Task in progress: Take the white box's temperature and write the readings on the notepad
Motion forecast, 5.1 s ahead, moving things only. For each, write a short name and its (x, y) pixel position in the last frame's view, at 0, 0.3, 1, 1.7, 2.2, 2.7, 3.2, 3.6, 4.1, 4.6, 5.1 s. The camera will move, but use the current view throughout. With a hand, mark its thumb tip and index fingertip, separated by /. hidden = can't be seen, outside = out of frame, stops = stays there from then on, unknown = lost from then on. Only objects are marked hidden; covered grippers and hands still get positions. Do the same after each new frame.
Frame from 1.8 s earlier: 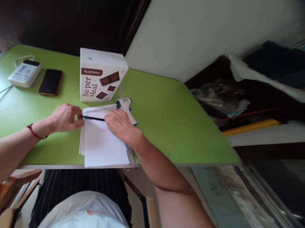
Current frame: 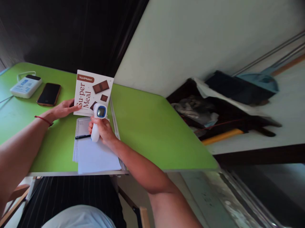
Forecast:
black pen: (87, 136) (87, 136) (87, 136) (87, 136) (87, 136) (87, 136) (87, 136) (87, 136) (92, 135) (114, 115) (102, 115)
white and blue infrared thermometer: (98, 118) (98, 118) (98, 120) (98, 119) (98, 119) (112, 109) (120, 115) (119, 118) stops
left hand: (83, 108)/(84, 103) (83, 108)/(84, 102) (84, 112)/(82, 104) (85, 112)/(82, 104) (85, 112)/(82, 104) (85, 112)/(82, 103) (83, 111)/(79, 98) (82, 110)/(78, 98) (75, 114)/(75, 108) (81, 134)/(78, 129) (88, 145)/(85, 130)
right hand: (91, 118)/(92, 121) (90, 118)/(91, 124) (89, 119)/(90, 127) (90, 119)/(90, 127) (90, 119)/(90, 126) (105, 109)/(103, 109) (114, 117)/(119, 119) (113, 121)/(119, 122) (101, 135)/(100, 137) (102, 119)/(103, 119) (90, 117)/(92, 119)

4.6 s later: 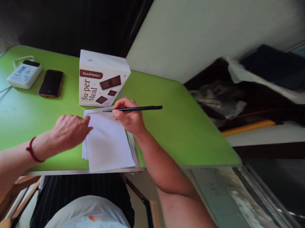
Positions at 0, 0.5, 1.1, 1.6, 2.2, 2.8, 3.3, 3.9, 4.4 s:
black pen: (134, 109) (117, 108) (111, 116) stops
left hand: (88, 129)/(84, 123) (95, 140)/(91, 123) (95, 141)/(89, 121) stops
right hand: (112, 112)/(113, 112) (98, 110)/(100, 112) (94, 116)/(97, 120) stops

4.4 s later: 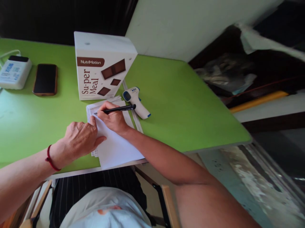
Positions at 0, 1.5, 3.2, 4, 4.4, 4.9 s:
black pen: (117, 110) (118, 109) (94, 121) stops
white and blue infrared thermometer: (136, 101) (136, 101) (133, 84) (105, 109) stops
white Super Meal box: (103, 67) (103, 67) hidden (96, 71) stops
right hand: (96, 112)/(101, 115) (99, 111)/(102, 114) (123, 90)/(124, 92) (96, 113)/(99, 115) stops

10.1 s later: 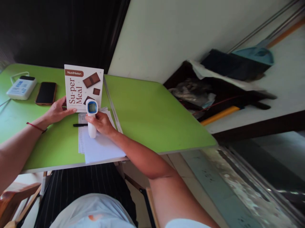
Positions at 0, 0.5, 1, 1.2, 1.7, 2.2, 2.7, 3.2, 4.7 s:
black pen: (84, 125) (84, 125) (84, 125) (84, 125) (84, 125) (84, 125) (84, 125) (84, 125) (99, 117)
white and blue infrared thermometer: (92, 115) (91, 115) (91, 115) (92, 115) (92, 115) (95, 112) (115, 102) (114, 107) (114, 107)
left hand: (78, 110)/(75, 101) (78, 111)/(75, 102) (78, 111)/(75, 102) (78, 111)/(74, 101) (78, 111)/(75, 102) (79, 111)/(74, 100) (75, 107)/(69, 93) (70, 110)/(66, 103) (93, 145)/(88, 132)
right hand: (85, 118)/(88, 120) (85, 118)/(88, 120) (85, 118)/(88, 120) (85, 118)/(88, 120) (85, 118)/(88, 120) (89, 113)/(91, 115) (112, 108)/(117, 106) (99, 120)/(98, 118) (88, 120)/(90, 122)

